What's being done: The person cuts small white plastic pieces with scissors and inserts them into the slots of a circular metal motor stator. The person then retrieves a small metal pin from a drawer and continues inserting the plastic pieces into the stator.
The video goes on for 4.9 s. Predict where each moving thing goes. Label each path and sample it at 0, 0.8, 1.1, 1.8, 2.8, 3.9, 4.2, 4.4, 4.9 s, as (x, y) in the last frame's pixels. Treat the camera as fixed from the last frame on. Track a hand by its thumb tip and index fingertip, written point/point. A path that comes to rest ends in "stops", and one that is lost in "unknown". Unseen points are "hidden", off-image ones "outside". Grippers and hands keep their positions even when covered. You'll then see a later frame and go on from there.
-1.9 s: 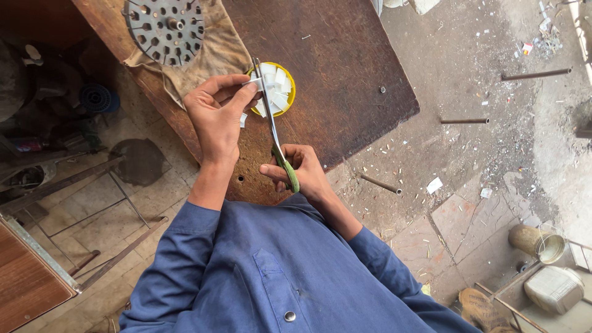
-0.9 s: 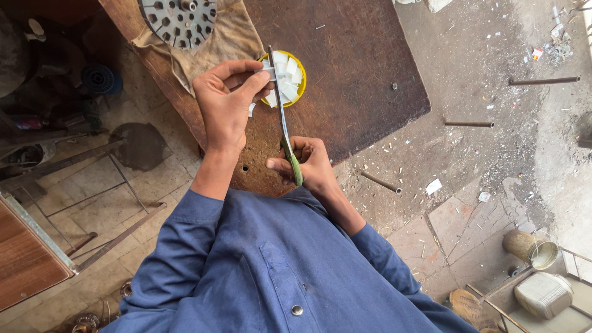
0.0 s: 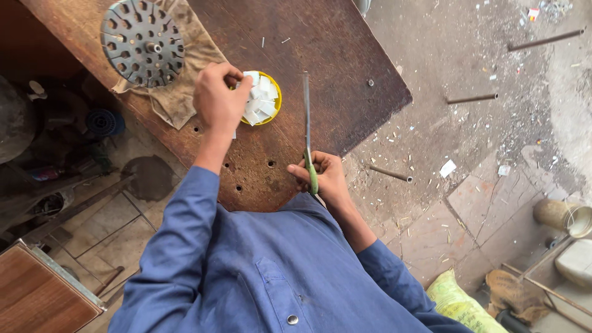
green-handled scissors: (308, 137) (262, 142) (261, 140) (255, 141) (256, 139) (298, 128) (302, 126) (281, 129) (256, 136)
small white plastic piece: hidden hidden hidden hidden hidden hidden hidden (226, 81) (233, 97)
left hand: (249, 80)/(239, 84) (240, 99)/(241, 93) (237, 100)/(238, 93) (234, 100)/(234, 93) (236, 103)/(235, 96) (245, 85)/(232, 71) (229, 66)/(230, 61) (224, 79)/(223, 70) (229, 97)/(228, 91)
right hand: (290, 169)/(299, 171) (259, 180)/(266, 179) (257, 179)/(264, 176) (254, 178)/(263, 177) (254, 177)/(265, 174) (283, 159)/(292, 162) (284, 159)/(292, 160) (272, 168)/(278, 165) (255, 177)/(265, 173)

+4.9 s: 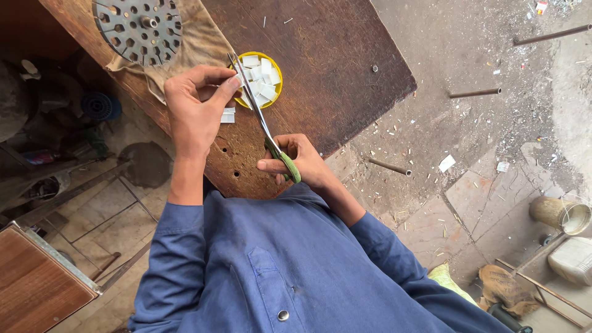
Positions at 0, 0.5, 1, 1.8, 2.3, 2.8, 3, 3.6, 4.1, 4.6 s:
green-handled scissors: (263, 122) (258, 123) (255, 123) (281, 125) (351, 56) (368, 55) stops
small white plastic piece: (240, 80) (236, 81) (235, 80) (232, 88) (213, 80) (212, 106) (224, 116) (210, 144) (180, 145) (206, 78)
left hand: (235, 80)/(235, 74) (232, 80)/(232, 74) (230, 82)/(232, 76) (229, 92)/(225, 79) (212, 86)/(208, 77) (199, 116)/(203, 104) (143, 144)/(141, 129) (170, 170)/(162, 153) (180, 154)/(175, 146) (192, 79)/(186, 65)
right hand: (259, 165)/(269, 161) (255, 166)/(267, 164) (253, 169)/(266, 165) (271, 151)/(283, 148) (345, 95)/(363, 81) (220, 104)/(223, 94) (227, 115)/(231, 107) (217, 157)/(214, 144) (189, 155)/(188, 148) (211, 86)/(211, 81)

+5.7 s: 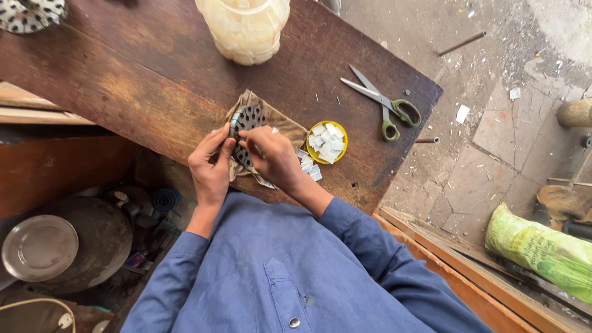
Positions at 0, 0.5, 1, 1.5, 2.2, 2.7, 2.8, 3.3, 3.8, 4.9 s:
round slotted metal stator with shaft: (245, 132) (235, 140) (234, 147) (237, 149) (241, 145) (241, 147) (241, 147) (238, 146) (231, 146) (256, 140)
small white plastic piece: hidden hidden (227, 144) hidden hidden hidden hidden hidden hidden (251, 143)
left hand: (233, 140)/(227, 124) (224, 145)/(220, 130) (223, 145)/(219, 131) (226, 146)/(222, 132) (225, 147)/(227, 144) (223, 148)/(226, 142) (222, 150)/(224, 142) (221, 148)/(222, 143) (217, 154)/(214, 151) (235, 141)/(229, 136)
right hand: (243, 145)/(248, 141) (244, 153)/(242, 153) (237, 147)/(239, 135) (235, 140)/(245, 130) (240, 150)/(239, 140) (246, 144)/(249, 128) (243, 147)/(247, 132) (237, 150)/(244, 135) (230, 159)/(236, 139) (261, 143)/(261, 131)

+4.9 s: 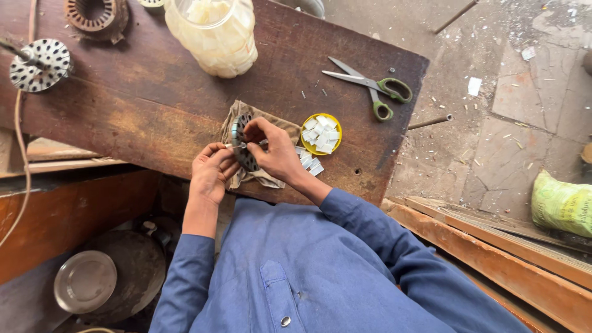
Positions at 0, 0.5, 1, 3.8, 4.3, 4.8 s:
round slotted metal stator with shaft: (245, 142) (256, 132) (255, 125) (224, 146) stops
small white plastic piece: (241, 145) (261, 132) (261, 127) hidden hidden hidden
left hand: (229, 148)/(223, 144) (259, 140)/(249, 132) (255, 135)/(243, 116) unknown
right hand: (251, 145)/(248, 133) (270, 135)/(270, 126) (267, 130)/(269, 124) (245, 199)/(240, 195) (250, 169)/(240, 157) (239, 166)/(236, 162)

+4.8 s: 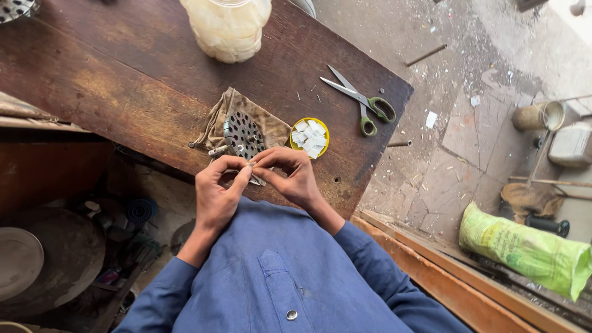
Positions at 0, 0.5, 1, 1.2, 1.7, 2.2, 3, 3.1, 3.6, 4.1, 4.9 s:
round slotted metal stator with shaft: (243, 135) (241, 138) (250, 133) (252, 132) (248, 135) (247, 132) (246, 132) (246, 130) (238, 130) (239, 143) (247, 146)
small white plastic piece: (252, 165) (245, 139) (246, 133) (246, 134) (246, 134) (245, 132) (242, 133) (244, 135) hidden hidden hidden
left hand: (248, 168)/(249, 165) (240, 155)/(222, 129) (250, 155)/(239, 120) (251, 156)/(240, 122) (248, 157)/(236, 122) (245, 156)/(231, 123) (244, 154)/(234, 125) (245, 153)/(233, 122) (229, 151)/(224, 132) (224, 141)/(230, 138) (216, 137)/(222, 138)
right hand: (257, 173)/(256, 168) (252, 144)/(252, 139) (249, 138)/(257, 138) (251, 141)/(260, 141) (247, 139)/(254, 133) (251, 136)/(253, 131) (246, 136)/(248, 130) (248, 135)/(250, 129) (254, 150)/(256, 138) (270, 173)/(274, 162) (270, 164)/(276, 160)

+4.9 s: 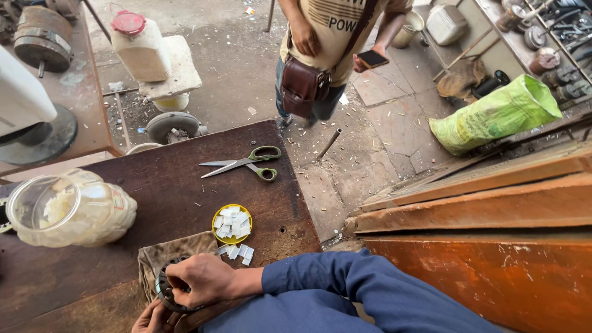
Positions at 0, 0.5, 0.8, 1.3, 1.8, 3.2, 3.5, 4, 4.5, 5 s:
round slotted metal stator with shaft: (176, 285) (163, 272) (156, 272) (170, 262) (162, 264) (155, 263) stops
small white plastic piece: hidden hidden hidden hidden hidden (173, 278) (180, 283) (167, 268) (154, 256) hidden
left hand: (161, 298)/(168, 292) (163, 284)/(167, 287) (152, 281)/(158, 280) (145, 277)/(152, 269) (137, 262)/(139, 272) (173, 286)/(172, 274) (180, 290)/(178, 283) (159, 284)/(141, 277) (156, 280)/(145, 270) (156, 276)/(145, 270)
right hand: (179, 291)/(182, 284) (173, 276)/(174, 267) (155, 274)/(158, 265) (167, 253)/(168, 249) (210, 237)/(204, 229) (191, 271)/(178, 280) (198, 279)/(184, 285) (177, 268)/(173, 266) (158, 258)/(156, 253) (163, 262)/(158, 258)

